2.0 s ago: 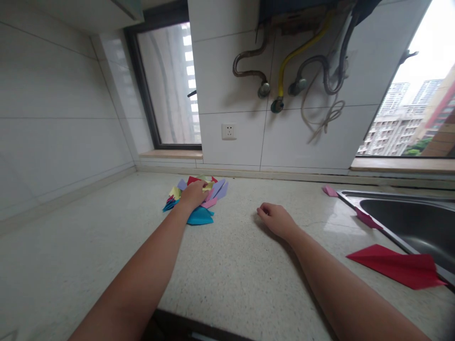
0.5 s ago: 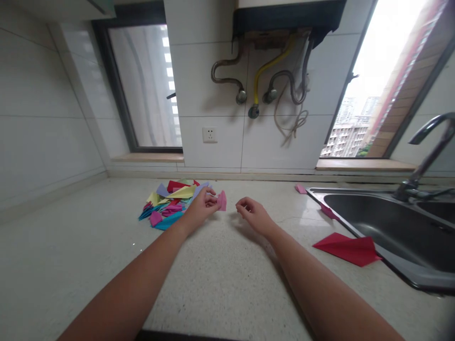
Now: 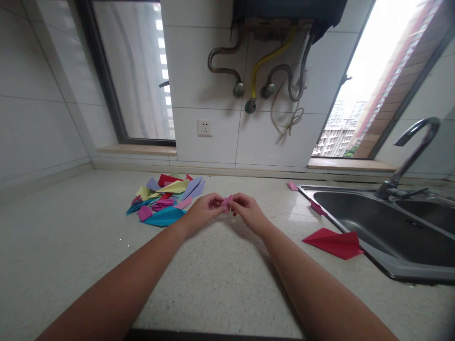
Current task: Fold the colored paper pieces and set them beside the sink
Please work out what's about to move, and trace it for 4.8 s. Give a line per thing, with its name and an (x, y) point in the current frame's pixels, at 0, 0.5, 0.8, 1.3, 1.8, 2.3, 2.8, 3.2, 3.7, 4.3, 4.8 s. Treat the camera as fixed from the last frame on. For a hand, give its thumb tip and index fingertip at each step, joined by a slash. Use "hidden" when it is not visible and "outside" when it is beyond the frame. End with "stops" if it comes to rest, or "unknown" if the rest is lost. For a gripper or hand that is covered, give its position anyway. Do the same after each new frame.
left hand: (229, 207)/(228, 205) (226, 206)/(226, 205) (226, 205)/(226, 204) (227, 204)/(225, 207) (226, 205)/(228, 208) (228, 213)/(230, 214) (222, 202)/(222, 204) (224, 206)/(224, 208) (224, 208)/(221, 213) (224, 209)/(222, 213) (227, 207)/(222, 209)
right hand: (229, 202)/(228, 204) (227, 204)/(226, 204) (227, 204)/(226, 204) (227, 204)/(227, 209) (226, 204)/(228, 212) (228, 210)/(228, 216) (228, 203)/(229, 208) (227, 205)/(226, 210) (226, 207)/(225, 211) (226, 206)/(227, 212) (227, 204)/(226, 205)

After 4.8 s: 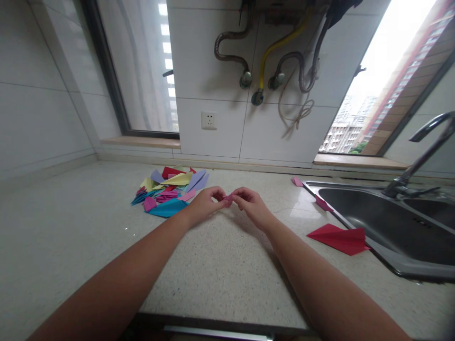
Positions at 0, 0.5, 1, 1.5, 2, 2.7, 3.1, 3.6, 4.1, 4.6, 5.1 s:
left hand: (233, 200)/(227, 201) (229, 202)/(229, 203) (228, 201)/(227, 202) (222, 198)/(226, 193) (225, 198)/(229, 195) (229, 198)/(230, 200) (230, 200)/(229, 202) (230, 198)/(229, 200) (229, 199)/(229, 197) (230, 203)/(226, 205) (231, 204)/(225, 207)
right hand: (232, 197)/(231, 198) (231, 200)/(229, 202) (232, 198)/(232, 201) (242, 190)/(239, 191) (238, 194)/(237, 191) (231, 199)/(230, 201) (232, 199)/(232, 201) (232, 198)/(233, 201) (233, 199)/(234, 198) (233, 203)/(235, 203) (233, 202)/(232, 201)

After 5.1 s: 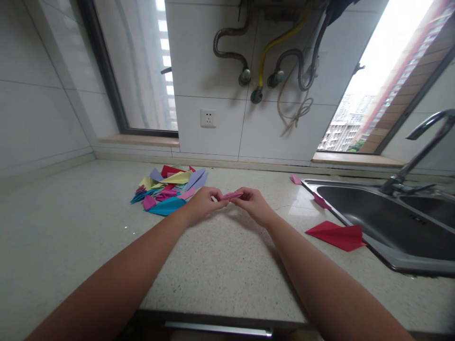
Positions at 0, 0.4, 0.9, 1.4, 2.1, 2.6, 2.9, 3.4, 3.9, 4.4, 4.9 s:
small pink folded paper: (231, 196) (232, 194) (234, 196) (229, 191) (231, 190) (233, 186) (232, 186) (230, 186) (231, 194) (255, 188) (281, 177)
left hand: (230, 202)/(224, 205) (229, 196)/(229, 198) (232, 199)/(234, 200) (228, 192)/(226, 195) (230, 192)/(228, 194) (230, 194)/(230, 188) (229, 193)/(229, 190) (228, 191)/(224, 189) (228, 199)/(225, 196) (253, 189)/(248, 190) (277, 180)/(276, 180)
right hand: (232, 200)/(232, 199) (236, 195)/(234, 195) (237, 193)/(239, 190) (234, 195)/(238, 192) (230, 199)/(235, 194) (232, 195)/(235, 191) (234, 191)/(232, 191) (236, 189)/(233, 192) (267, 200)/(265, 203) (304, 187)/(298, 187) (313, 186)/(310, 188)

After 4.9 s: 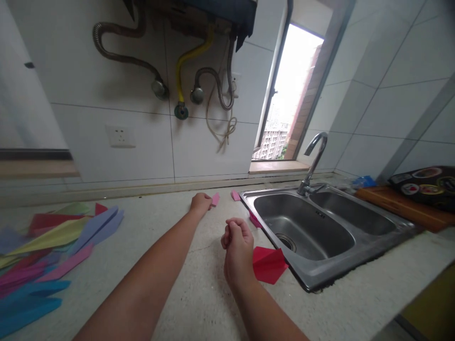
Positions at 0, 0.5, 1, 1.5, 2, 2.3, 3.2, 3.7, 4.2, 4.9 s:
small pink folded paper: (215, 199) (220, 199) (225, 197) stops
blue paper airplane: (25, 305) (25, 305) (25, 305) (25, 305) (25, 305) (25, 305) (25, 305) (25, 305) (25, 305) (58, 287)
left hand: (213, 202)/(213, 201) (218, 205)/(220, 196) (227, 201)/(226, 197) (229, 201)/(228, 198) (229, 203)/(229, 199) (230, 203)/(231, 200) (229, 202)/(230, 196) (223, 211)/(221, 203) (172, 288)/(185, 258) outside/(9, 281)
right hand: (230, 222)/(228, 223) (226, 222)/(222, 226) (221, 224)/(216, 228) (218, 224)/(214, 228) (215, 224)/(212, 229) (214, 225)/(212, 228) (211, 226)/(209, 229) (211, 228)/(207, 229) (198, 237)/(196, 237) (189, 243)/(188, 245)

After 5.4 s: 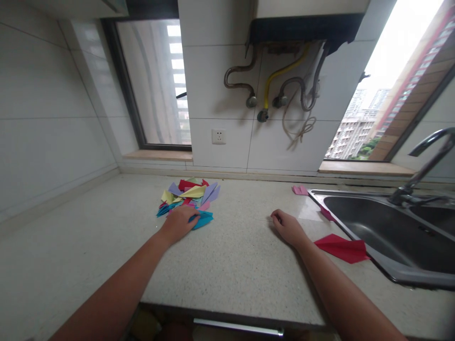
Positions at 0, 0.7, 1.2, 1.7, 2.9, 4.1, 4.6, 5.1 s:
blue paper airplane: (201, 220) (237, 212) (235, 216) (235, 216) (240, 216) (242, 206) (240, 204) (245, 205)
left hand: (200, 218)/(202, 216) (237, 208)/(240, 208) (238, 213)/(243, 209) (239, 216)/(244, 213) (237, 217)/(243, 211) (232, 209)/(233, 208) (231, 207)/(232, 205) (240, 214)/(240, 207)
right hand: (274, 218)/(272, 218) (258, 204)/(254, 202) (247, 215)/(243, 210) (247, 216)/(243, 217) (251, 216)/(250, 216) (259, 207)/(260, 202) (257, 208)/(255, 203) (252, 208)/(250, 203)

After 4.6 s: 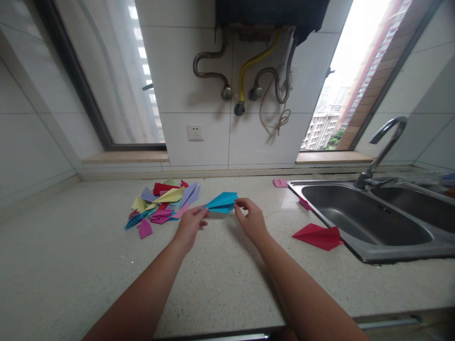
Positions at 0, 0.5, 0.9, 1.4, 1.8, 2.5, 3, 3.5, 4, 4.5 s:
left hand: (209, 209)/(211, 206) (218, 216)/(219, 208) (223, 224)/(229, 215) (226, 222)/(226, 214) (224, 220)/(222, 218) (222, 219)/(220, 215) (221, 218)/(219, 216) (222, 218)/(219, 217) (218, 214)/(217, 213) (216, 213)/(217, 212)
right hand: (236, 207)/(234, 202) (231, 207)/(229, 202) (231, 207)/(231, 202) (230, 211)/(229, 203) (226, 214)/(224, 208) (222, 216)/(222, 216) (223, 217)/(222, 216) (222, 218)/(221, 214) (224, 213)/(225, 212) (226, 212)/(226, 212)

